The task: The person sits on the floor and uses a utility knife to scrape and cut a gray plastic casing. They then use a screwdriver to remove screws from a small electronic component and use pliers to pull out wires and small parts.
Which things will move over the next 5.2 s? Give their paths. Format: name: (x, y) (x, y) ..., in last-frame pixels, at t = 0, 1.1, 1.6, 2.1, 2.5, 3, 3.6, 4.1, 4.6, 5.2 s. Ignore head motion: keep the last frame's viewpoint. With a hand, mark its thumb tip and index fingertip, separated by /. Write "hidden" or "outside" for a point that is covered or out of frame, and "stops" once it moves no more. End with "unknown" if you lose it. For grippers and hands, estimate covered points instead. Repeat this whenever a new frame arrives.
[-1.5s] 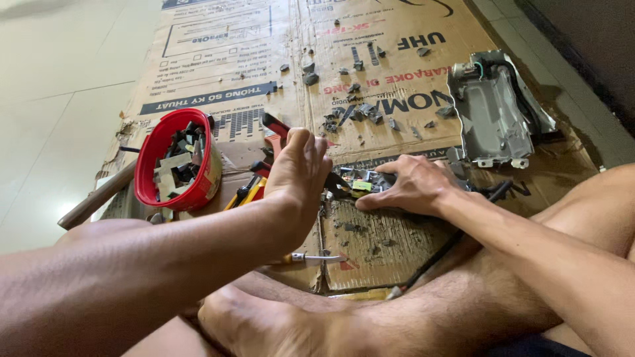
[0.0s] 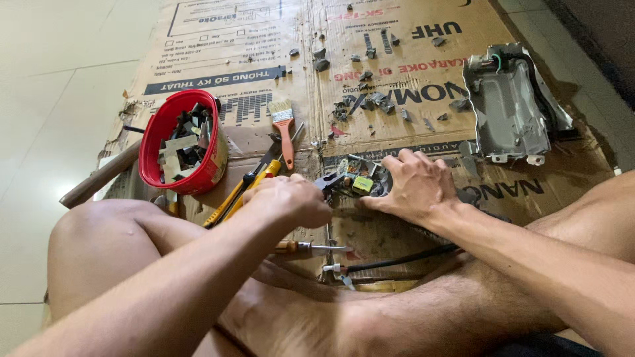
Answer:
red and black pliers: (322, 184) (330, 221) (323, 221) (303, 203) (308, 193) (283, 198) stops
orange-handled flat screwdriver: (307, 247) (307, 247) (307, 247) (307, 247) (307, 247) (321, 241) (358, 196) (370, 177) (364, 172) (354, 182)
circuit board in gray potting: (369, 181) (367, 175) (367, 181) (375, 191) (375, 191) (375, 191) (395, 199) (395, 195) (392, 194) (383, 188)
left hand: (325, 201)/(295, 195) (358, 216)/(353, 213) (346, 234)/(347, 232) (328, 202)/(323, 210) (313, 205)/(305, 183) (313, 231)/(316, 222) (369, 191)/(375, 191) (371, 191)/(364, 196) (369, 182)/(381, 184) (367, 194)/(382, 190)
right hand: (361, 200)/(387, 171) (356, 198)/(390, 168) (374, 175)/(368, 164) (379, 179)/(388, 160) (365, 191)/(368, 170) (381, 182)/(380, 173) (395, 181)/(395, 168) (393, 182)/(394, 171) (389, 178)/(391, 172) (386, 180)/(392, 173)

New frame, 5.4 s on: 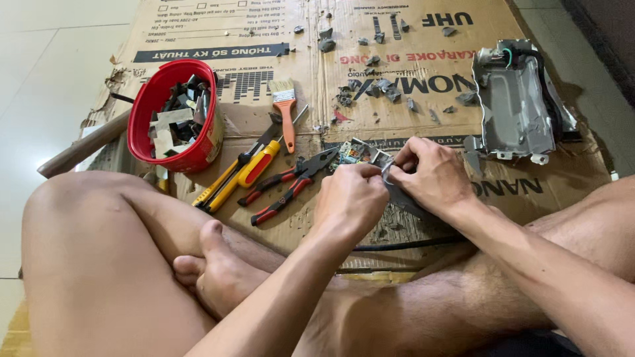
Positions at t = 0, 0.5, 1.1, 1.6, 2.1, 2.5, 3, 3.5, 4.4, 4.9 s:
orange-handled flat screwdriver: (383, 171) (379, 177) (377, 172) (380, 167) (389, 173) (398, 179) hidden hidden (383, 184) (394, 186)
circuit board in gray potting: (383, 173) (386, 176) (386, 178) (388, 182) (393, 186) (397, 181) (420, 209) (415, 205) (390, 180) (390, 180)
left hand: (376, 179)/(389, 178) (375, 187)/(387, 177) (370, 184)/(378, 178) (368, 174)/(380, 175) (382, 175)/(393, 175) (380, 188)/(395, 193) (400, 160)/(393, 174) (400, 165)/(391, 181) (384, 200)/(391, 188) (384, 196)/(393, 189)
right hand: (393, 171)/(400, 165) (389, 168)/(398, 164) (390, 166)/(392, 160) (391, 167)/(392, 160) (392, 170)/(400, 166) (404, 184)/(410, 178) (402, 183)/(409, 181) (402, 185)/(409, 183) (405, 180)/(411, 173) (407, 183)/(405, 173)

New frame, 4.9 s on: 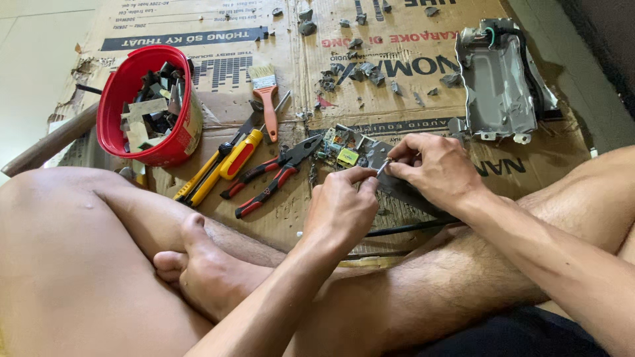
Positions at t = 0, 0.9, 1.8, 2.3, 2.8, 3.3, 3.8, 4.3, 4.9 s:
orange-handled flat screwdriver: (379, 171) (383, 174) (381, 174) (380, 177) (294, 204) stops
yellow utility knife: (211, 167) (211, 167) (211, 167) (211, 167) (211, 167) (242, 137) (252, 130) (398, 151) (388, 159)
small round copper component: hidden hidden (391, 161) (390, 161) (392, 159) (394, 157) (395, 154) (398, 149) (395, 154)
left hand: (369, 181)/(378, 174) (378, 178)/(385, 174) (373, 182)/(381, 175) (372, 184)/(379, 178) (305, 171)/(303, 171) (252, 173)/(223, 146) (274, 144)/(263, 137) (384, 152)/(387, 142) (387, 157)/(391, 142)
right hand: (392, 168)/(390, 158) (390, 167)/(392, 158) (393, 169)/(393, 158) (391, 167)/(393, 157) (405, 148)/(395, 156) (390, 167)/(392, 172) (401, 155)/(388, 146) (404, 153)/(395, 144) (402, 155)/(396, 149)

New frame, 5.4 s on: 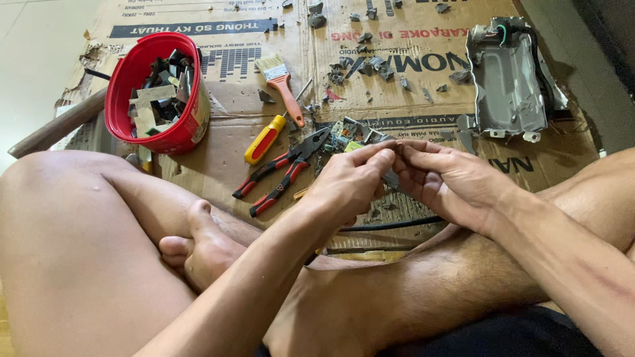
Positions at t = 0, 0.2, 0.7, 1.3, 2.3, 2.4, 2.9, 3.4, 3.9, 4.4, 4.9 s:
yellow utility knife: (316, 252) (319, 251) (318, 251) (335, 231) (330, 237) (324, 239) (302, 214) (280, 190) (293, 185) stops
small round copper component: (399, 146) (398, 145) (398, 149) (396, 149) (399, 148) (400, 149) (391, 157) (394, 157) hidden hidden hidden
left hand: (386, 151)/(392, 141) (382, 152)/(384, 142) (387, 158)/(395, 146) (385, 154)/(392, 145) (390, 154)/(395, 149) (384, 149)/(389, 154) (354, 147)/(349, 166) (370, 154)/(355, 165) (381, 152)/(358, 171) (380, 152)/(373, 174) (376, 162)/(367, 179)
right hand: (405, 148)/(397, 141) (406, 149)/(398, 142) (404, 153)/(399, 143) (407, 153)/(400, 144) (405, 150)/(400, 145) (407, 149)/(401, 145) (397, 153)/(394, 150) (398, 168)/(394, 154) (389, 165)/(392, 159) (396, 168)/(396, 168) (393, 163)/(391, 161)

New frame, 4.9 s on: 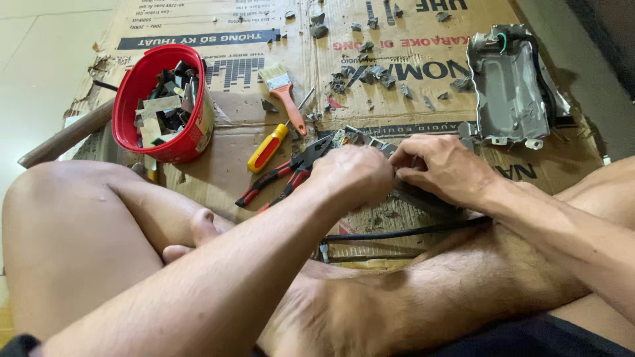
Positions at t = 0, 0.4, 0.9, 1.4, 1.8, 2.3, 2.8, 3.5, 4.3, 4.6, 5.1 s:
yellow utility knife: (296, 194) (295, 195) (320, 211) (343, 227) (322, 221) (387, 153) (307, 191) (306, 182) (332, 196) (342, 202) (344, 208)
small round copper component: hidden hidden hidden hidden (399, 149) (409, 162) (407, 164) hidden hidden hidden hidden
left hand: (379, 170)/(371, 187) (384, 159)/(369, 182) (367, 183)/(366, 195) (376, 179)/(386, 190) (362, 148)/(365, 171) (378, 161)/(370, 177) (391, 154)/(379, 166) (396, 156)/(373, 168) (411, 159)/(395, 185) (391, 177)/(387, 185) (388, 148)/(386, 172)
right hand: (397, 170)/(394, 168) (398, 176)/(397, 166) (390, 176)/(400, 168) (394, 176)/(399, 166) (401, 148)/(400, 158) (414, 157)/(420, 159) (407, 173)/(409, 160) (401, 169)/(406, 161) (405, 167)/(409, 161) (405, 170)/(408, 160) (395, 167)/(399, 160)

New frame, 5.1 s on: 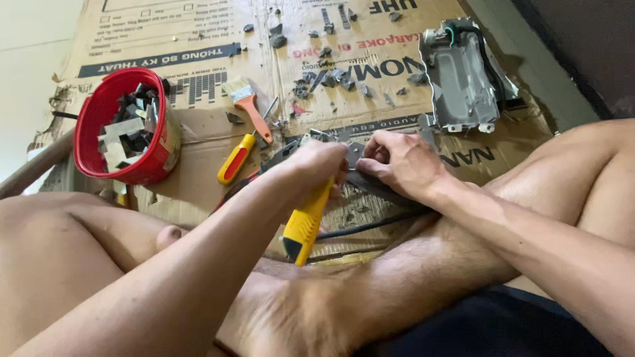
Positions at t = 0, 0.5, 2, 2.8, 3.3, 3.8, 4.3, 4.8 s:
orange-handled flat screwdriver: (301, 184) (301, 184) (267, 181) (254, 165) (265, 157) (286, 155) (245, 150) hidden
yellow utility knife: (312, 211) (278, 207) (196, 182) stops
circuit board in gray potting: (364, 177) (364, 177) (319, 162) (314, 144) (322, 149) (323, 145) (324, 150) (328, 136)
left hand: (348, 148)/(349, 172) (294, 177)/(276, 169) (299, 202)/(294, 199) (293, 186)/(299, 181) (297, 180)/(308, 178) (306, 185)/(309, 185) (297, 174)/(308, 179) (313, 143)/(305, 149)
right hand: (358, 166)/(361, 159) (367, 156)/(374, 157) (343, 183)/(355, 143) (314, 150)/(342, 125) (319, 143)/(343, 126) (320, 142)/(342, 127) (321, 145)/(344, 129) (324, 145)/(342, 131)

